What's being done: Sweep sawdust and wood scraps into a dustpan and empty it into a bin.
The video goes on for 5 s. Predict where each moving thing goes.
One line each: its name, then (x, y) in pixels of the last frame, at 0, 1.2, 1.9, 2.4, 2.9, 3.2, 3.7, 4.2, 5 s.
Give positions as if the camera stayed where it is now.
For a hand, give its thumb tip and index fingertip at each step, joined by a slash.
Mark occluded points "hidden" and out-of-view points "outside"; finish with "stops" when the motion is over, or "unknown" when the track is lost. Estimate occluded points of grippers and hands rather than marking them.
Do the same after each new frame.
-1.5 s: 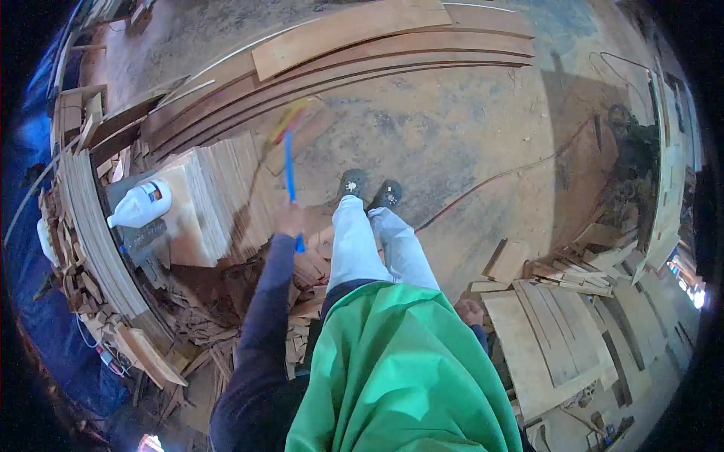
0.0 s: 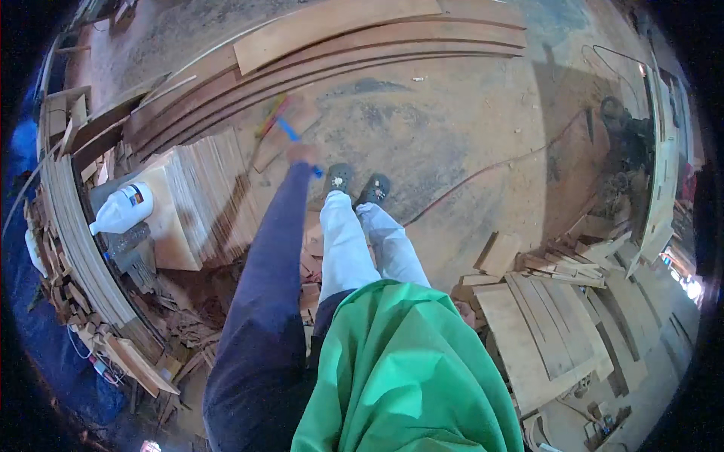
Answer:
blue-handled broom with red and yellow head: (288, 131) (394, 98) (442, 163) (271, 245) (371, 192) (467, 166) (414, 220) (281, 251) (360, 132)
left hand: (305, 150)/(301, 155) (429, 129)/(421, 129) (430, 215)/(428, 196) (291, 267)/(291, 265) (411, 212)/(408, 211) (469, 191)/(468, 192) (387, 264)/(386, 250) (284, 295)/(286, 283) (329, 205)/(331, 172)
right hand: (452, 304)/(452, 301) (477, 298)/(477, 299) (487, 282)/(488, 280) (472, 302)/(471, 300) (483, 311)/(483, 307) (487, 305)/(486, 302) (472, 308)/(471, 308) (417, 288)/(419, 281) (374, 141)/(357, 147)

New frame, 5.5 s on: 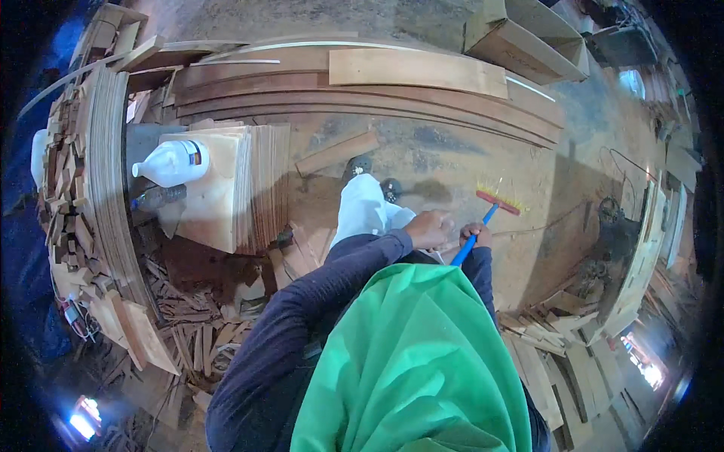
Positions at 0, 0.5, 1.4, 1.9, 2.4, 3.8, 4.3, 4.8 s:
blue-handled broom with red and yellow head: (482, 224) (480, 228) (492, 217) (487, 216) (478, 198) (448, 163) (550, 177) (507, 191)
left hand: (450, 226)/(451, 216) (455, 214)/(456, 203) (437, 207)/(435, 195) (440, 210)/(439, 199) (429, 208)/(426, 201) (463, 189)/(461, 187) (538, 179)/(537, 180) (500, 160)/(494, 168)
right hand: (479, 220)/(479, 226) (482, 224)/(483, 230) (493, 220)/(493, 226) (489, 219)/(489, 225) (481, 201)/(483, 209) (438, 332)/(435, 334) (427, 310)/(426, 308) (333, 229)/(332, 226)

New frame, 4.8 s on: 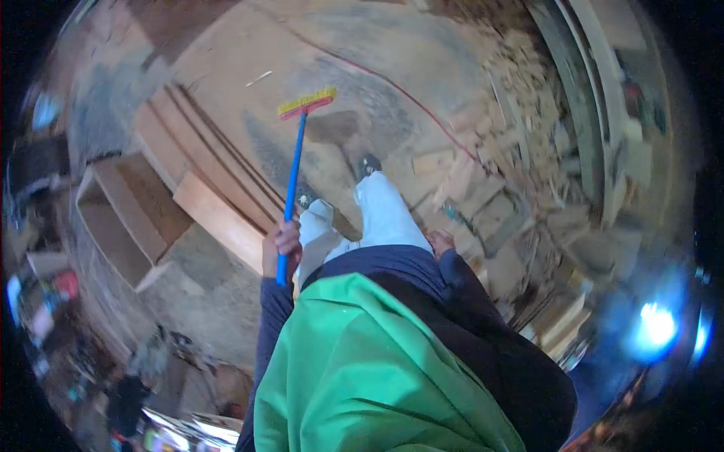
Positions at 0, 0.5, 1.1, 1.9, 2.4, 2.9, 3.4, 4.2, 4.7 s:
blue-handled broom with red and yellow head: (294, 175) (402, 216) (382, 198) (362, 151) (320, 107) (261, 128) (344, 196) (212, 98) (292, 200)
left hand: (285, 222)/(296, 215) (361, 259)/(356, 258) (344, 199)/(349, 194) (290, 166)/(316, 155) (269, 109)/(285, 103) (200, 184)/(212, 167) (308, 211)/(322, 202) (185, 155)/(181, 150) (331, 240)/(328, 244)
right hand: (434, 235)/(432, 235) (419, 286)/(414, 285) (402, 316)/(396, 317) (392, 312)/(388, 311) (370, 329)/(365, 330) (387, 305)/(386, 305) (398, 303)/(394, 304) (426, 260)/(421, 262) (391, 109)/(390, 116)

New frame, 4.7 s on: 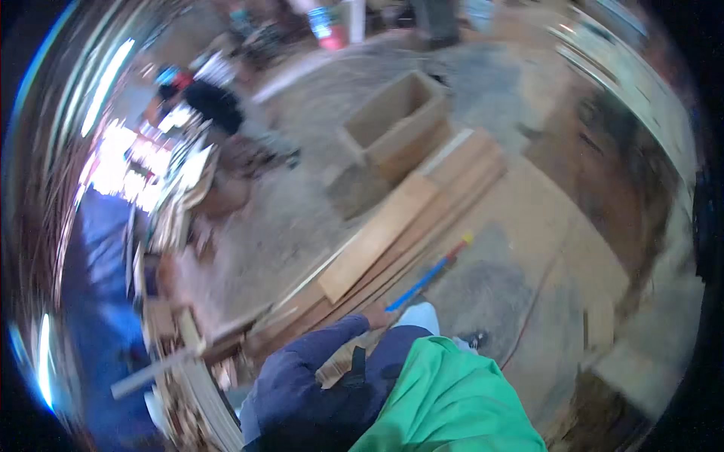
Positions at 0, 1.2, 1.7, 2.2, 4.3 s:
blue-handled broom with red and yellow head: (421, 282) (380, 333) (496, 228) (527, 189) (456, 239)
left hand: (390, 315)/(385, 312) (380, 351)/(383, 351) (523, 230)/(520, 232) (530, 213)/(524, 205) (476, 247)/(469, 256)
right hand: (495, 348)/(489, 349) (561, 386)/(564, 384) (584, 355)/(584, 358) (577, 341)/(574, 346) (571, 337)/(570, 339)

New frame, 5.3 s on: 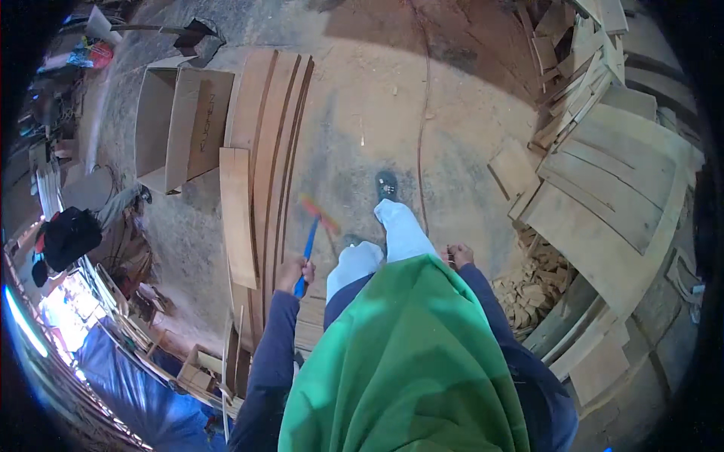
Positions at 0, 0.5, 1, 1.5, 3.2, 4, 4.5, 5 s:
blue-handled broom with red and yellow head: (309, 245) (346, 102) (324, 63) (294, 166) (344, 172) (305, 72) (272, 232) (307, 111)
left hand: (305, 259)/(310, 256) (333, 84)/(332, 87) (302, 68)/(304, 69) (256, 192)/(266, 184) (294, 147)/(310, 149) (252, 111)/(245, 108) (261, 251)/(265, 252) (294, 89)/(292, 89)
right hand: (452, 247)/(450, 248) (454, 281)/(451, 281) (409, 287)/(407, 284) (344, 289)/(343, 287) (296, 306)/(301, 307) (348, 303)/(351, 301) (456, 267)/(453, 266) (464, 257)/(462, 254)

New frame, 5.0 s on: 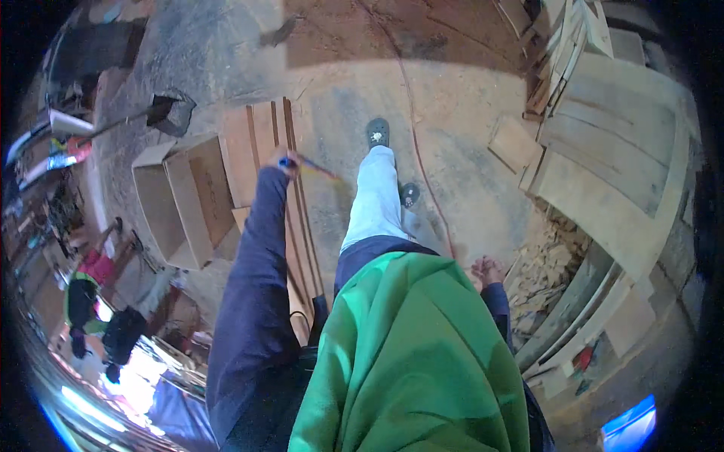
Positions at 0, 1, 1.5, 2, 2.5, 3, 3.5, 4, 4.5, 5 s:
blue-handled broom with red and yellow head: (308, 168) (282, 136) (318, 51) (296, 20) (320, 136) (283, 51) (224, 93) (257, 3) (295, 95) (405, 224)
left hand: (288, 149)/(286, 151) (264, 163)/(267, 161) (299, 34)/(298, 37) (282, 43)/(286, 42) (291, 129)/(296, 129) (270, 67)/(272, 63) (226, 82)/(228, 83) (248, 14)/(250, 11) (251, 116)/(255, 121) (367, 209)/(379, 206)
right hand: (483, 262)/(481, 259) (472, 245)/(465, 246) (471, 277)/(462, 275) (463, 271)/(460, 270) (454, 279)/(444, 277) (458, 286)/(454, 285) (427, 276)/(422, 276) (413, 267)/(410, 264) (393, 257)/(390, 255) (376, 305)/(371, 300)

